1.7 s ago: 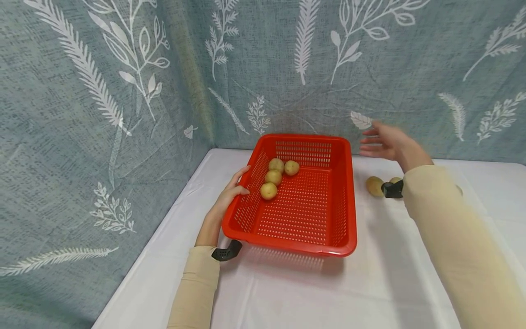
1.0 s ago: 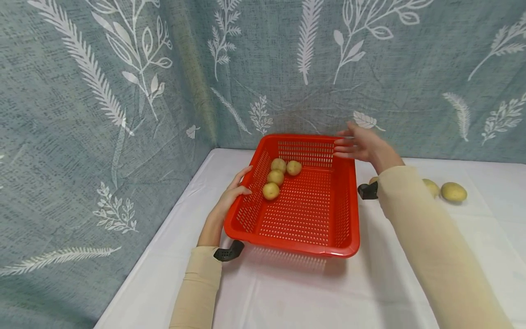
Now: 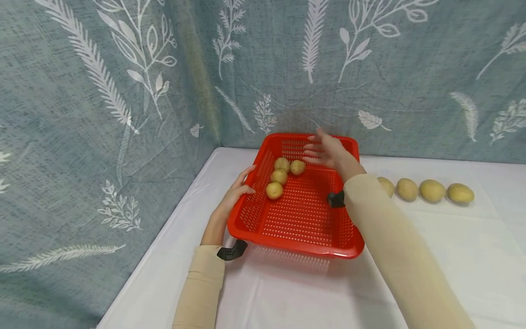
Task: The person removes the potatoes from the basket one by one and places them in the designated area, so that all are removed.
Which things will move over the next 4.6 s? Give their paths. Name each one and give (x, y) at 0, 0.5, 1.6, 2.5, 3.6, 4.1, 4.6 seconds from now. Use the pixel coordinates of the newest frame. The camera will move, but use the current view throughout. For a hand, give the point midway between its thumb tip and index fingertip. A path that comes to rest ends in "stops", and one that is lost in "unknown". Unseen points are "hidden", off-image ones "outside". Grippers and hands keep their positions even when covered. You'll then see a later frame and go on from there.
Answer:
right hand: (301, 135) (291, 138) (296, 148) (292, 155) (282, 171) (281, 171) (284, 168)

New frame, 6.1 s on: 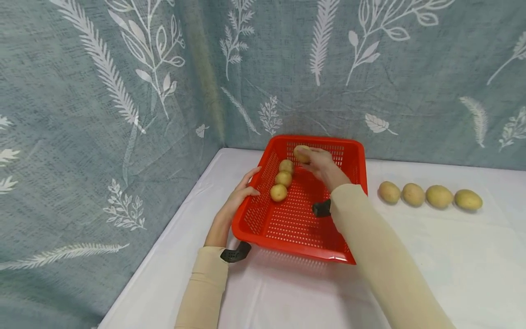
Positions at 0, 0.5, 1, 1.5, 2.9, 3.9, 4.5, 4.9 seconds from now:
yellow potato: (302, 154) (313, 145) (336, 135) (365, 131) (411, 173) (396, 208) (391, 213) (393, 213)
right hand: (291, 148) (301, 140) (323, 131) (348, 125) (393, 168) (377, 202) stops

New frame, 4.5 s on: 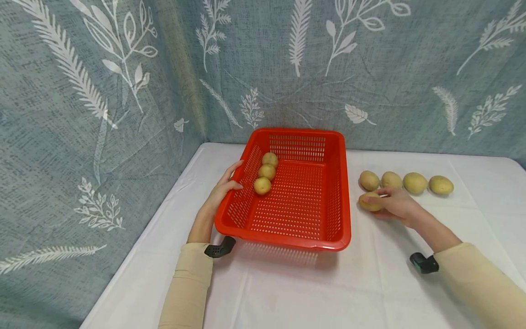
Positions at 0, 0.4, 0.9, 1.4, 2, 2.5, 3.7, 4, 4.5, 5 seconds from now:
right hand: (353, 196) (355, 195) (355, 195) (358, 193) (371, 184) (382, 178) (370, 129) (351, 124) (327, 120) (304, 129)

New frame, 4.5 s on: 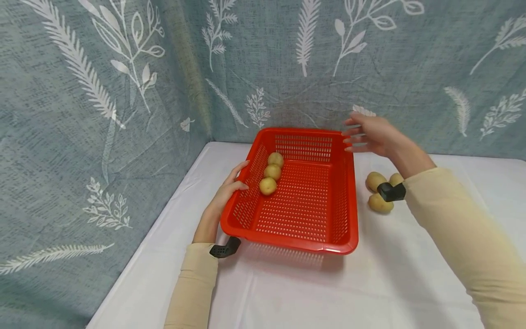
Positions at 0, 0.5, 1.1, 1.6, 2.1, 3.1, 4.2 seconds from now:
right hand: (334, 120) (310, 129) (284, 141) (281, 158) (273, 170) (263, 178) (254, 188)

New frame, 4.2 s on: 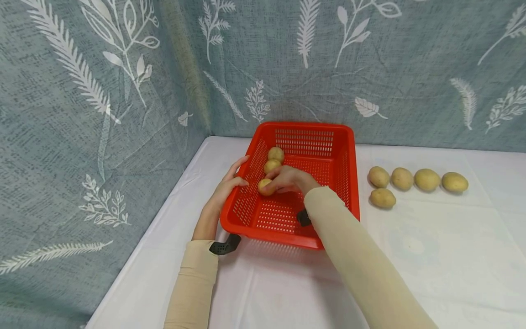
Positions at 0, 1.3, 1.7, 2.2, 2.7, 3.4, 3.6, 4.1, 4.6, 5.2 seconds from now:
yellow potato: (266, 186) (275, 182) (279, 177) (292, 165) (302, 153) (327, 141) (340, 139) (369, 146) (393, 166) (409, 191)
right hand: (254, 184) (262, 176) (264, 171) (277, 160) (286, 147) (313, 136) (325, 133) (353, 140) (376, 160) (392, 183)

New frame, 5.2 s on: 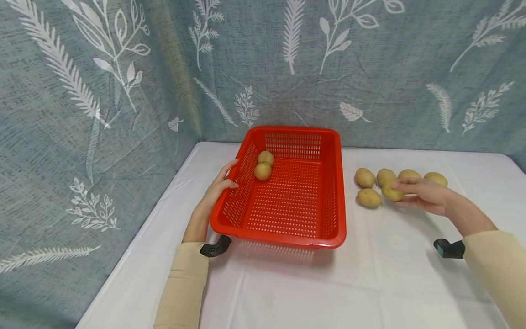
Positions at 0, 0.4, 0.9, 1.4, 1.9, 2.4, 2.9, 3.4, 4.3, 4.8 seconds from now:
right hand: (377, 183) (375, 192) (374, 192) (378, 191) (378, 190) (379, 189) (386, 186) (391, 170) (393, 154) (379, 143)

